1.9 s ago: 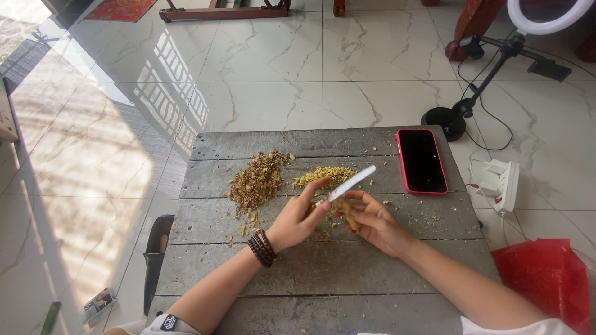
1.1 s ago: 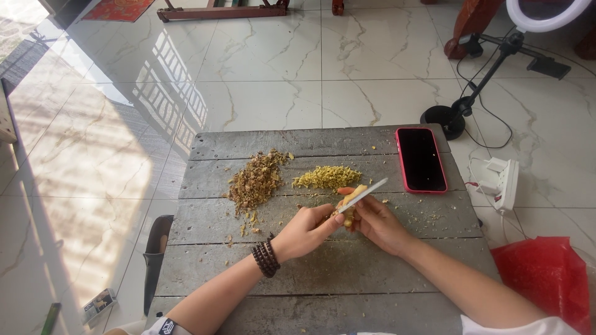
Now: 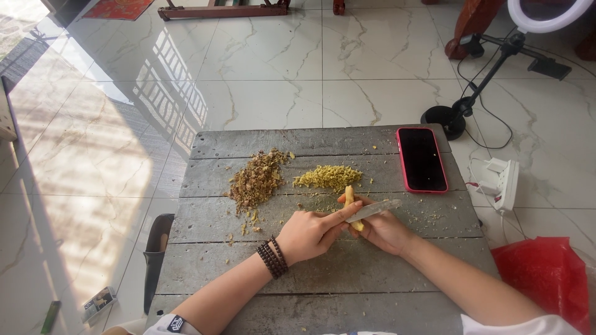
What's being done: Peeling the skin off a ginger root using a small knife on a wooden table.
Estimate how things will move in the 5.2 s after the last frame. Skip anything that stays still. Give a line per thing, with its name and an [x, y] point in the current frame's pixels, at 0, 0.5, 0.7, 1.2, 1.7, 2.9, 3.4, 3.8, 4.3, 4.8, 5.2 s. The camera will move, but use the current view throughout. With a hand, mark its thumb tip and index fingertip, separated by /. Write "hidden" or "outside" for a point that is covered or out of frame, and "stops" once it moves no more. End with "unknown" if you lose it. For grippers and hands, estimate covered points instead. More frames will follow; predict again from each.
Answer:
small knife with yellow handle: [352, 219] [352, 219] [354, 220] [352, 218] [355, 219] [279, 169] [311, 176] [342, 211] [340, 204] [344, 215] [342, 210]
left hand: [342, 227]/[360, 202] [342, 226]/[362, 202] [343, 228]/[360, 202] [343, 225]/[362, 201] [343, 228]/[361, 203] [290, 174]/[294, 162] [317, 188]/[316, 184] [337, 217]/[337, 190] [335, 215]/[333, 182] [338, 218]/[335, 188] [337, 217]/[334, 188]
right hand: [354, 206]/[340, 197] [354, 205]/[342, 197] [356, 205]/[343, 198] [354, 205]/[343, 197] [354, 206]/[341, 197] [357, 202]/[341, 191] [352, 213]/[343, 190] [351, 216]/[344, 192] [350, 214]/[346, 195] [345, 219]/[344, 195] [345, 217]/[344, 196]

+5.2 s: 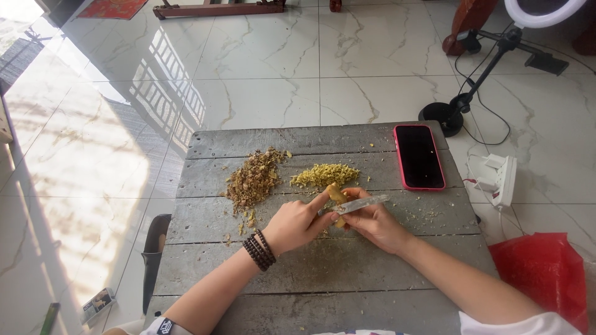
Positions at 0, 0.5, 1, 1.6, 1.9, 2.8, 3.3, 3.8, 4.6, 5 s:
small knife with yellow handle: [339, 208] [333, 198] [341, 213] [338, 203] [333, 198] [342, 215] [343, 215] [341, 213] [338, 210] [338, 208]
left hand: [334, 217]/[331, 187] [329, 208]/[324, 175] [337, 221]/[336, 183] [333, 213]/[341, 185] [327, 205]/[324, 174] [337, 224]/[338, 184] [339, 222]/[339, 186] [338, 221]/[339, 187] [336, 220]/[339, 187] [333, 218]/[339, 188]
right hand: [343, 216]/[341, 195] [344, 213]/[337, 194] [350, 216]/[339, 191] [347, 214]/[338, 198] [352, 205]/[341, 193] [347, 218]/[337, 195] [346, 218]/[341, 192] [345, 217]/[340, 193] [343, 214]/[339, 193] [342, 213]/[338, 194]

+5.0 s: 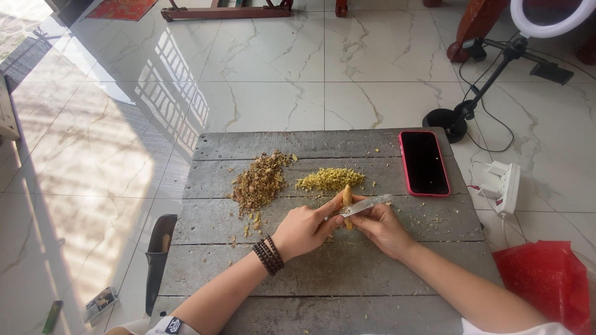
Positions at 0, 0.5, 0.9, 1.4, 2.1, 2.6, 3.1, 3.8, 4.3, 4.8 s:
small knife with yellow handle: [344, 212] [344, 214] [347, 215] [349, 219] [347, 217] [346, 213] [348, 214] [347, 213] [341, 204] [324, 196]
left hand: [339, 222]/[345, 192] [341, 223]/[344, 193] [344, 224]/[345, 192] [344, 227]/[344, 191] [344, 225]/[346, 190] [342, 223]/[343, 192] [342, 223]/[345, 192] [344, 221]/[344, 189] [337, 211]/[335, 184] [336, 208]/[324, 212]

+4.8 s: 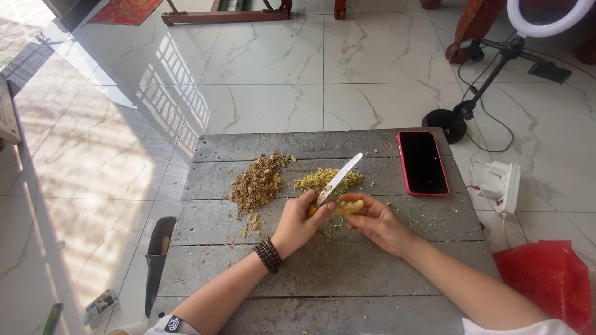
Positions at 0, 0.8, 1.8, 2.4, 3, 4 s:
small knife with yellow handle: [322, 196] [346, 215] [347, 221] [349, 220] [349, 216] [343, 211]
left hand: [334, 208]/[323, 212] [344, 225]/[342, 201] [344, 229]/[346, 192] [344, 230]/[349, 193] [341, 225]/[339, 184] [338, 221]/[340, 187]
right hand: [351, 218]/[343, 197] [359, 212]/[349, 194] [362, 206]/[345, 198] [360, 205]/[344, 200] [360, 208]/[345, 197] [355, 216]/[342, 200]

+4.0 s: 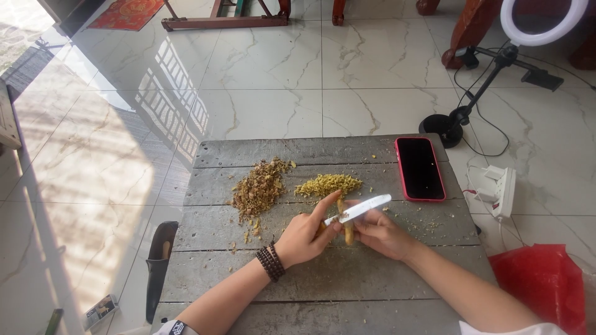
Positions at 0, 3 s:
small knife with yellow handle: [343, 217] [306, 194]
piece of ginger root: [346, 221] [320, 212]
left hand: [338, 227]/[339, 193] [303, 190]/[326, 198]

